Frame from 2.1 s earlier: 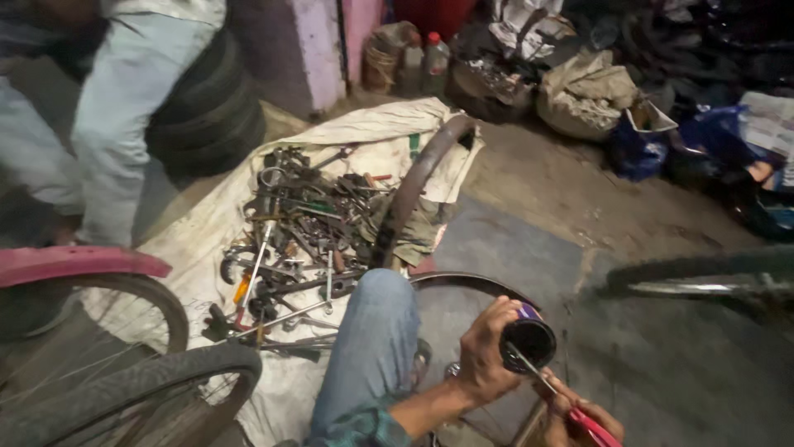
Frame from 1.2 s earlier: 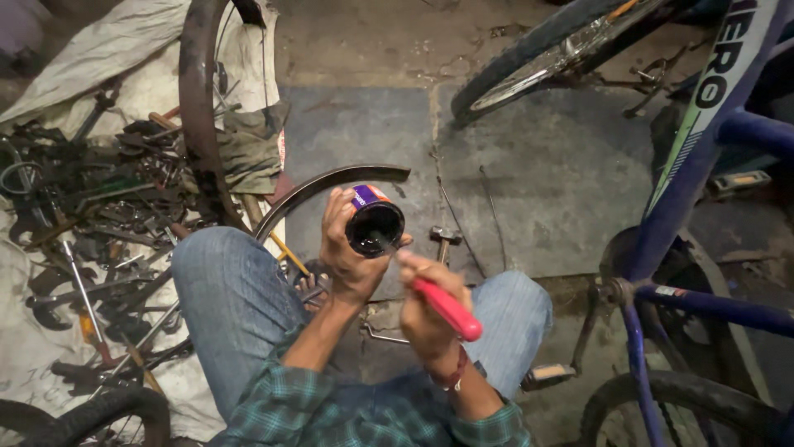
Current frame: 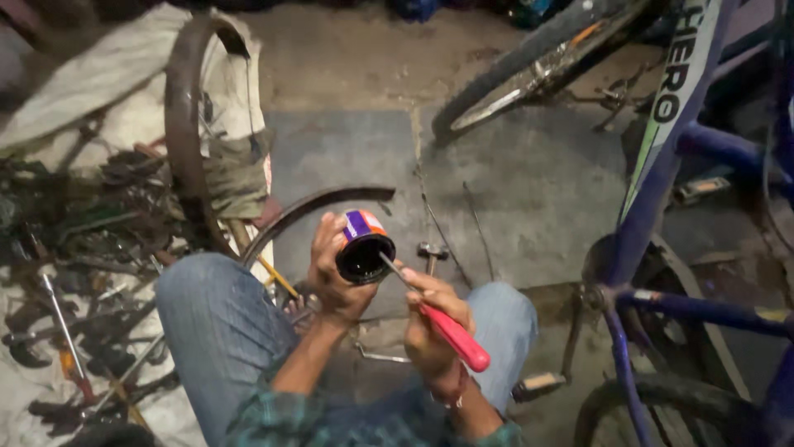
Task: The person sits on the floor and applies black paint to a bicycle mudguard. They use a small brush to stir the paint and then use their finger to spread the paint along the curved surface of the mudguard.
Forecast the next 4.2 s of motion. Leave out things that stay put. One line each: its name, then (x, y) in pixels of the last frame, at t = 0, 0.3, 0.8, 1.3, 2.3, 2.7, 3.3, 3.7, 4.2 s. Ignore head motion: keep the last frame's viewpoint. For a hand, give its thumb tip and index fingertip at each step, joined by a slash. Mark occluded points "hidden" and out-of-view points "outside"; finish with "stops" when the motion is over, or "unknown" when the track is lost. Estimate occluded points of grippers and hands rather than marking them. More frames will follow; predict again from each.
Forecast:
red-handled screwdriver: (433, 314) (426, 318) (432, 311) (437, 303) (433, 308) (417, 315) (433, 306) (427, 301) (421, 300)

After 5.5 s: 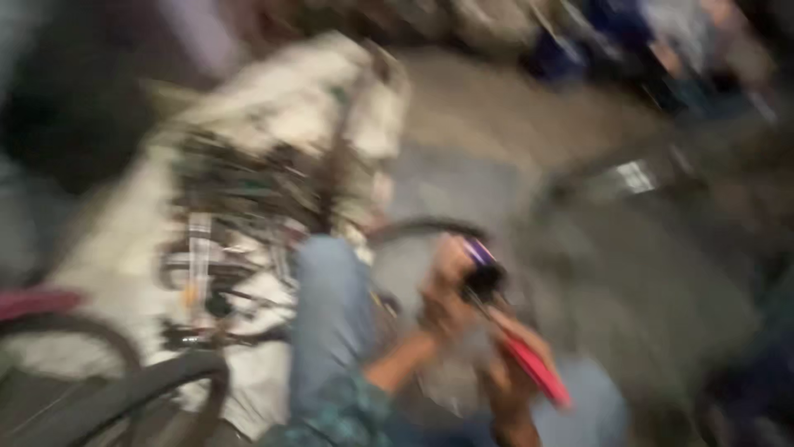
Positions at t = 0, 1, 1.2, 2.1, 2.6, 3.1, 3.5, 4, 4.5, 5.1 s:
small paint can with purple and orange label: (480, 272) (472, 308) (470, 308) (457, 266) (468, 276) (470, 278) (469, 271) (471, 261) (475, 256) (470, 278)
red-handled screwdriver: (519, 350) (499, 333) (493, 340) (533, 328) (500, 355) (516, 355) (512, 345) (554, 327) (548, 290) (536, 304)
left hand: (491, 283)/(469, 254) (483, 310)/(454, 284) (488, 315)/(449, 283) (492, 281)/(433, 239) (498, 294)/(454, 262) (502, 297)/(453, 254) (499, 293)/(451, 248) (501, 288)/(453, 236) (502, 280)/(460, 231) (496, 295)/(464, 246)
right hand: (491, 307)/(497, 297) (449, 295)/(458, 286) (448, 292)/(459, 284) (507, 307)/(522, 305) (497, 338)/(507, 335) (493, 328)/(510, 331) (493, 322)/(510, 324) (532, 309)/(556, 312) (529, 280)/(546, 279) (520, 285)/(530, 289)

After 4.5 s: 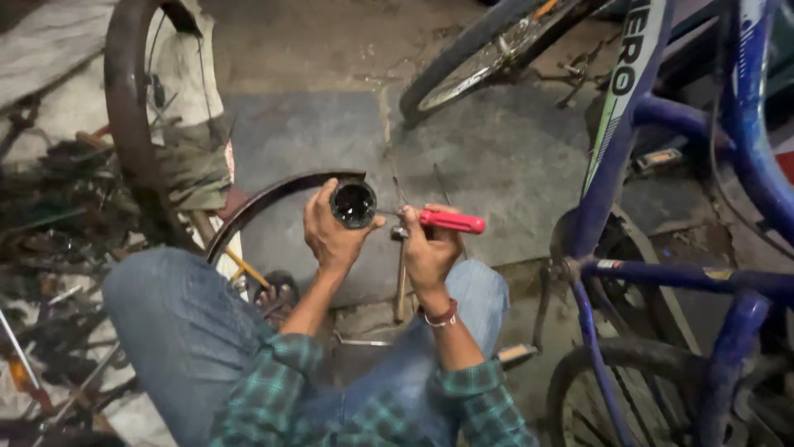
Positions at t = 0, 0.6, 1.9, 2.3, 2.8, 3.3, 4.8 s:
small paint can with purple and orange label: (354, 204) (358, 227) (354, 217) (354, 232) (352, 252) stops
red-handled screwdriver: (428, 217) (421, 234) (427, 220) (429, 220) (425, 218) (399, 218) (287, 188)
left hand: (387, 220)/(331, 181) (387, 235)/(341, 196) (382, 231)/(334, 205) (376, 249)/(338, 222) (372, 267)/(337, 242) (359, 194)/(343, 169) (259, 155)/(261, 167)
right hand: (410, 212)/(424, 207) (403, 220)/(413, 221) (412, 216)/(427, 212) (425, 215)/(437, 215) (422, 212)/(434, 215) (392, 219)/(401, 217) (337, 254)/(341, 207)

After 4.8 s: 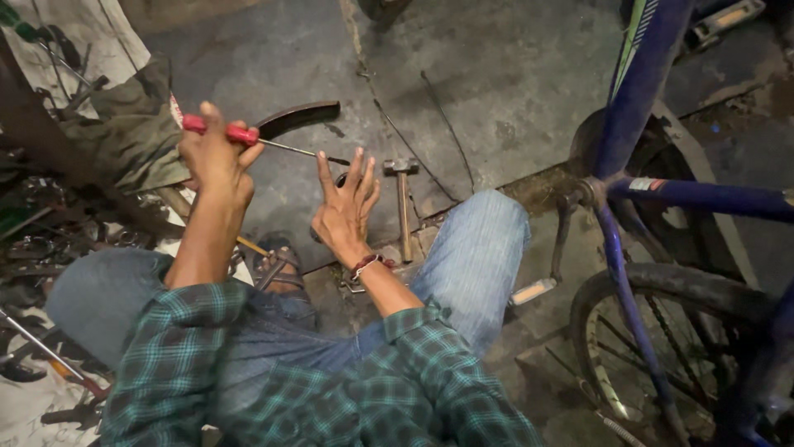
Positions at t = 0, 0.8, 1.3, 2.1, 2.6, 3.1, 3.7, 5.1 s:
red-handled screwdriver: (254, 138) (238, 141) (250, 136) (264, 147) (241, 141) (130, 264) (65, 336) (50, 356)
curved brown bicycle mudguard: (261, 129) (261, 129) (261, 129) (261, 129) (261, 129) (261, 129) (261, 129) (43, 11)
left hand: (207, 104)/(216, 117) (174, 108)/(188, 118) (240, 142)/(210, 120) (256, 154)/(226, 148) (227, 139)/(188, 123) unknown
right hand: (330, 205)/(321, 152) (345, 212)/(347, 157) (362, 199)/(366, 159) (355, 211)/(345, 155) (354, 209)/(357, 172) (349, 216)/(349, 180) (353, 218)/(356, 187) (365, 196)/(376, 152)

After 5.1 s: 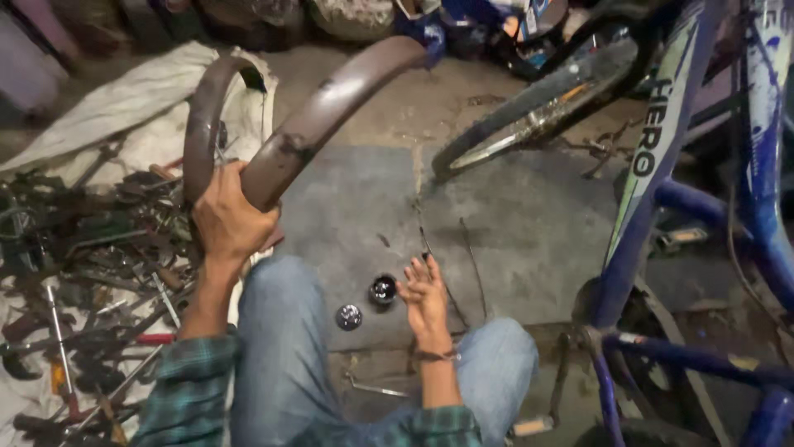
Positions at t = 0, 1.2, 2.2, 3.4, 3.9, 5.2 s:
curved brown bicycle mudguard: (320, 114) (364, 183) (314, 210) (336, 212) stops
left hand: (276, 199)/(245, 159) (320, 260)/(296, 219) (270, 257)/(259, 212) (285, 265)/(278, 210) (284, 265)/(279, 210) (281, 269)/(274, 213)
right hand: (411, 284)/(426, 253) (374, 240)/(390, 154) (334, 268)/(344, 202) (343, 256)/(338, 203) (349, 253)/(337, 205) (372, 248)/(377, 199)

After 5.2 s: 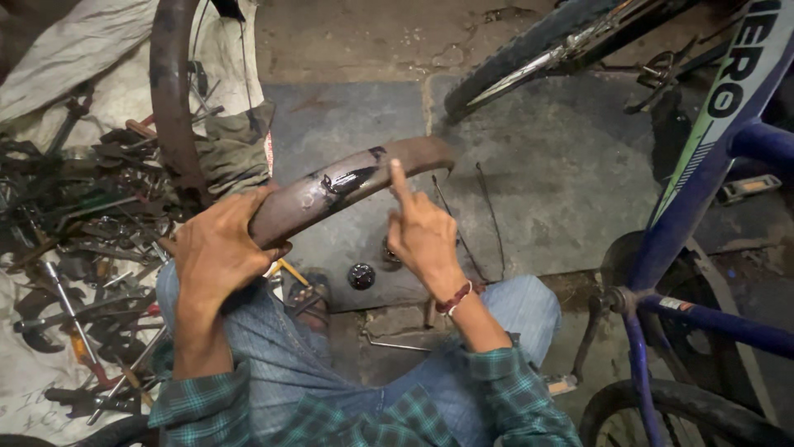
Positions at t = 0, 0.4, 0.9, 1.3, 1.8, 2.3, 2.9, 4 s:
curved brown bicycle mudguard: (341, 181) (345, 180) (347, 174) (351, 179) (343, 165) (284, 112) (281, 116) (284, 133)
left hand: (288, 250)/(272, 186) (291, 249)/(272, 187) (294, 246)/(277, 185) (298, 245)/(280, 185) (291, 239)/(271, 177) (268, 214)/(222, 169) (271, 213)/(221, 174) (272, 223)/(219, 174)
right hand: (390, 215)/(393, 159) (350, 233)/(342, 181) (352, 234)/(346, 177) (394, 215)/(395, 159) (423, 201)/(459, 146) (414, 249)/(399, 224) (398, 263)/(408, 213) unknown

